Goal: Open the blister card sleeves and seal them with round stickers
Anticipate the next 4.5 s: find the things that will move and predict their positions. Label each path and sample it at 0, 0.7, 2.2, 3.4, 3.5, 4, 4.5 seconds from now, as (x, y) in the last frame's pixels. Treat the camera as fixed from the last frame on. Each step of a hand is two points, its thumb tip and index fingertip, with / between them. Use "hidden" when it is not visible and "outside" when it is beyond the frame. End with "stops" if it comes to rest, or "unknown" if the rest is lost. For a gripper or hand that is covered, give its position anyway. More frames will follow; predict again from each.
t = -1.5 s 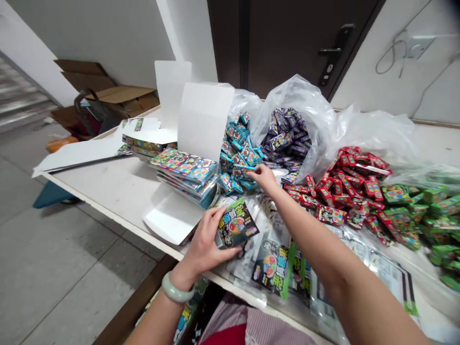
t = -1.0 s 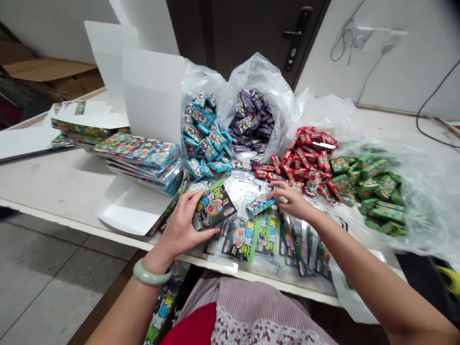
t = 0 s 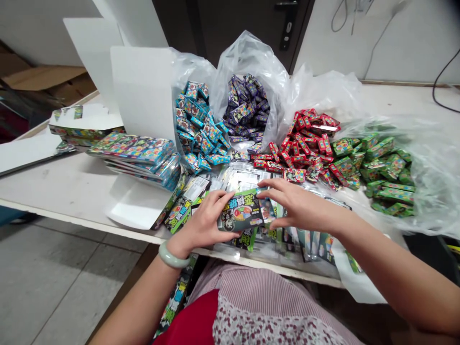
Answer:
black printed card sleeve: (241, 211) (260, 230) (254, 245) (253, 246) (253, 246) (260, 240) (261, 238)
small blue box: (265, 208) (276, 201) (256, 213) (255, 218) (252, 217) (260, 210) (260, 205)
left hand: (236, 234)/(236, 193) (253, 220)/(247, 197) (243, 221)/(245, 215) (246, 225)/(249, 221) (247, 224)/(250, 217) (248, 214)/(252, 213) (250, 208)/(252, 207)
right hand: (270, 226)/(254, 199) (275, 210)/(269, 196) (273, 222)/(271, 215) (267, 226)/(266, 225) (269, 225)/(267, 224) (279, 220)/(274, 213) (344, 224)/(347, 226)

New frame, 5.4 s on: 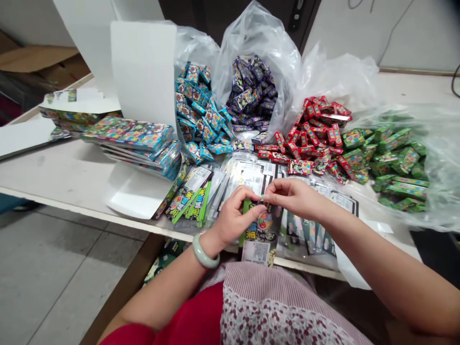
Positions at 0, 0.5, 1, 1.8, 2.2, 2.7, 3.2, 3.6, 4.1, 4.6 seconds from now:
black printed card sleeve: (260, 233) (264, 235) (115, 115) hidden hidden hidden hidden hidden hidden hidden
stack of filled card sleeves: (132, 137) (132, 137) (132, 137) (128, 152) (82, 195) (100, 194) (102, 197) (107, 194) (108, 202) (111, 200)
stack of filled card sleeves: (141, 161) (141, 161) (141, 161) (141, 161) (141, 161) (141, 161) (141, 161) (141, 161) (141, 161) (125, 164)
left hand: (262, 206)/(260, 204) (264, 233)/(262, 216) (101, 131)/(109, 110) (89, 136)/(105, 138) (70, 189)/(83, 174) (78, 185)/(88, 179) (76, 185)/(87, 183) (87, 182)/(91, 179) (95, 188)/(105, 191) (121, 185)/(125, 180)

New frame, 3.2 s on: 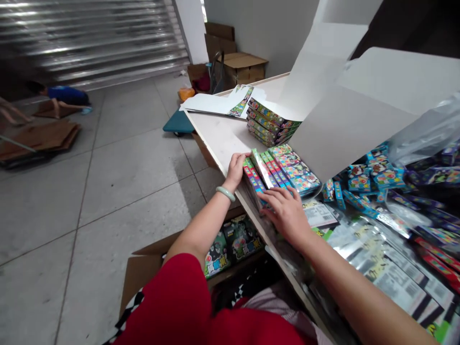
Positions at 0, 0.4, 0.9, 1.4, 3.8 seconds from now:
stack of filled card sleeves: (264, 178) (264, 176) (264, 184) (275, 189) (266, 197)
left hand: (243, 154)/(246, 155) (246, 155)/(248, 153) (253, 164)/(251, 167) (277, 177)/(279, 174) (275, 182)/(273, 174)
right hand: (263, 206)/(256, 194) (265, 209)/(260, 199) (270, 191)/(264, 185) (291, 164)/(296, 162) (278, 165)/(276, 156)

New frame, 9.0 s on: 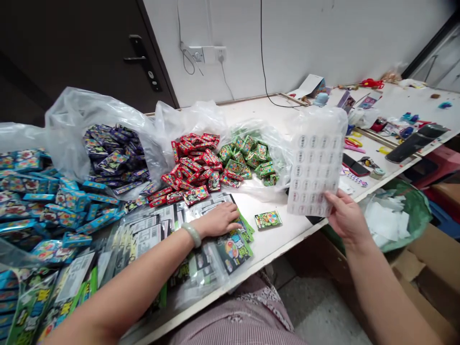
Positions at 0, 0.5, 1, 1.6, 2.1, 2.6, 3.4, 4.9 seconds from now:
sheet of round stickers: (315, 173) (235, 223) (207, 281) (203, 294) (205, 297) (207, 295) (205, 295) (205, 289)
left hand: (244, 226)/(238, 223) (222, 199)/(220, 190) (190, 248)/(191, 231) (187, 259)/(188, 251) (217, 260)/(218, 260) (215, 255)/(215, 266) (214, 252)/(214, 259) (204, 250)/(205, 250)
right hand: (324, 192)/(321, 185) (261, 222)/(255, 212) (233, 237)/(235, 227) (227, 257)/(229, 253) (227, 258)/(228, 254) (230, 257)/(227, 258) (230, 252)/(222, 254) (214, 246)/(211, 247)

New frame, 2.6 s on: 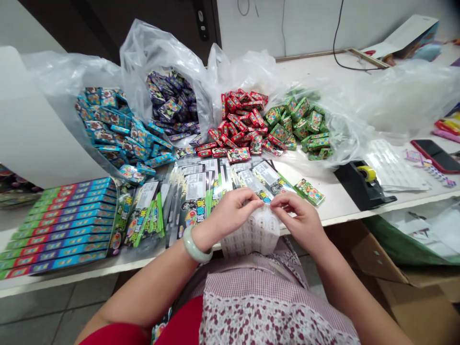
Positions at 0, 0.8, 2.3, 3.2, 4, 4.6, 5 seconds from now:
left hand: (262, 202)/(260, 211) (260, 200)/(258, 206) (250, 196)/(250, 197) (236, 197)/(236, 196) (236, 199)/(238, 196) (238, 199)/(238, 200) (237, 198)/(236, 206)
right hand: (274, 208)/(271, 208) (274, 204)/(267, 204) (258, 196)/(255, 196) (255, 197)/(253, 198) (253, 198)/(254, 199) (249, 198)/(248, 199) (241, 199)/(239, 199)

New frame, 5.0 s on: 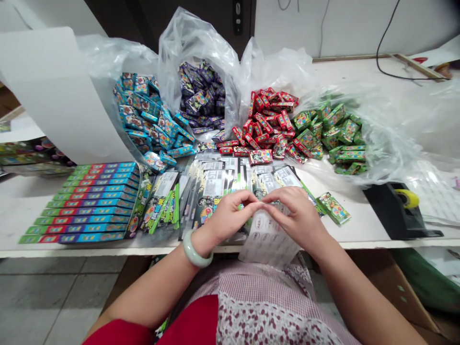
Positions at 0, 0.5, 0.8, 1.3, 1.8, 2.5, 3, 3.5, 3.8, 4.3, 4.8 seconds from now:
sheet of round stickers: (270, 237) (270, 238) (268, 237) (273, 241) (270, 240) (275, 228) (335, 212) (333, 218) (331, 222) (328, 222) (328, 225)
small green box: (333, 208) (333, 208) (333, 208) (333, 208) (333, 208) (336, 205) (398, 192) (328, 213) (328, 215) (325, 213) (330, 218)
left hand: (262, 204)/(259, 211) (260, 206)/(260, 210) (259, 206)/(257, 214) (261, 212)/(260, 213) (259, 210)/(258, 214) (257, 190)/(253, 194) (314, 170)/(301, 171) (307, 184)/(313, 181) (292, 194)/(307, 186) (262, 197)/(274, 195) (252, 211)/(252, 189)
right hand: (265, 205)/(263, 204) (262, 206)/(262, 207) (263, 207)/(262, 210) (263, 211)/(264, 214) (264, 209)/(264, 212) (329, 203)/(330, 192) (389, 208)/(401, 195) (342, 226)/(330, 210) (343, 227)/(332, 213) (325, 215)/(318, 205) (276, 187)/(283, 189)

